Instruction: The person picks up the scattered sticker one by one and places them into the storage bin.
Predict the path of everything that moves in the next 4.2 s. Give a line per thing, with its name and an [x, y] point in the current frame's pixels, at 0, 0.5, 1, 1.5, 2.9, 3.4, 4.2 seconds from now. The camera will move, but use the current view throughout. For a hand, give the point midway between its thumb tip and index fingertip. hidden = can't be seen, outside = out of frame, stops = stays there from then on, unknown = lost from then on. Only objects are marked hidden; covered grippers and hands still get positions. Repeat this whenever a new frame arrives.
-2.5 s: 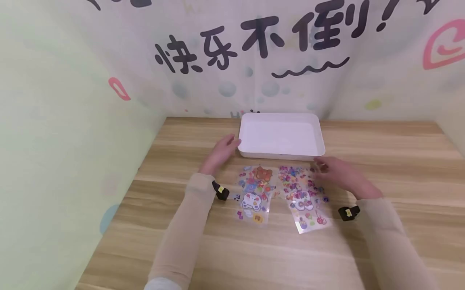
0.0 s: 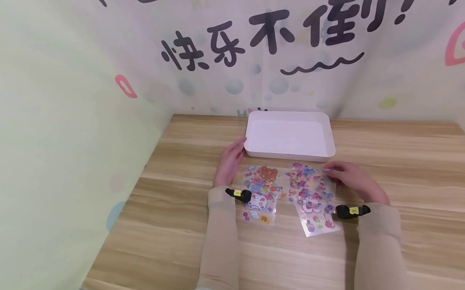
clear sticker sheet with small purple and blue cartoons: [311, 184] [315, 179] [319, 175] [313, 165] [300, 190] [303, 190] [296, 171]
right hand: [323, 171] [327, 168] [334, 166] [332, 159] [313, 175] [314, 174] [321, 166]

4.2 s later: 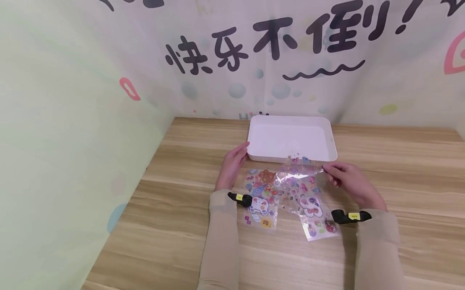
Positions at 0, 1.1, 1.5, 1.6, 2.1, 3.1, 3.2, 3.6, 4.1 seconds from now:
clear sticker sheet with small purple and blue cartoons: [298, 175] [293, 150] [295, 147] [294, 146] [291, 140] [281, 133] [280, 134] [279, 136] [276, 135]
right hand: [323, 170] [317, 159] [318, 157] [316, 157] [311, 149] [300, 140] [299, 141] [297, 143] [294, 142]

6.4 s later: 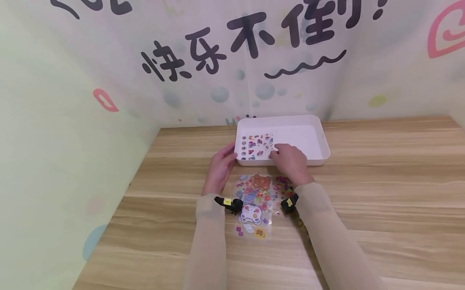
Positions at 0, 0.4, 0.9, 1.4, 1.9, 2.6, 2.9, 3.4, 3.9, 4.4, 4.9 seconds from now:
right hand: [272, 151] [271, 152] [271, 150] [273, 150] [271, 153] [272, 152] [271, 148] [266, 148] [276, 151] [285, 162] [298, 164]

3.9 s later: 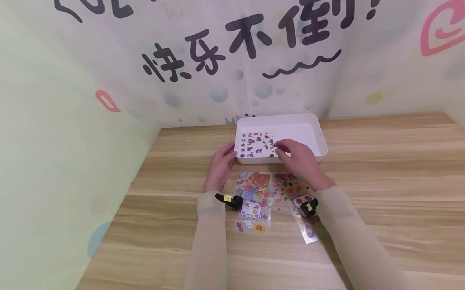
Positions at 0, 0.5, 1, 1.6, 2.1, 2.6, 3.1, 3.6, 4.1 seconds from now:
right hand: [274, 149] [283, 160] [296, 161] [298, 173] [297, 179] stops

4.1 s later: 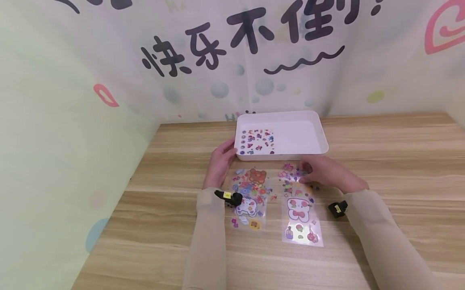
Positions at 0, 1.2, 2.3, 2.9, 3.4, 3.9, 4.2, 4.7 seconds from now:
clear sticker sheet with tiny gems and pink cartoons: [295, 181] [300, 178] [301, 162] [307, 152] [304, 146] [301, 141] [297, 137] [287, 133]
right hand: [299, 176] [308, 169] [316, 157] [322, 146] [322, 141] [320, 137] [317, 135] [306, 132]

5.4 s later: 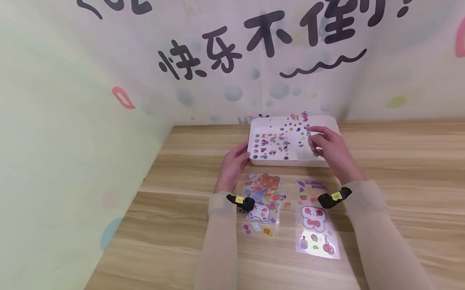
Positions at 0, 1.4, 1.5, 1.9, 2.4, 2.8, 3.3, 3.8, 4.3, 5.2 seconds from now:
clear sticker sheet with tiny gems and pink cartoons: [290, 134] [276, 138] [276, 139] [273, 141] [274, 143] stops
right hand: [309, 132] [294, 135] [294, 136] [290, 140] [288, 144] [288, 143] [288, 145] [287, 147] [290, 145] [289, 141]

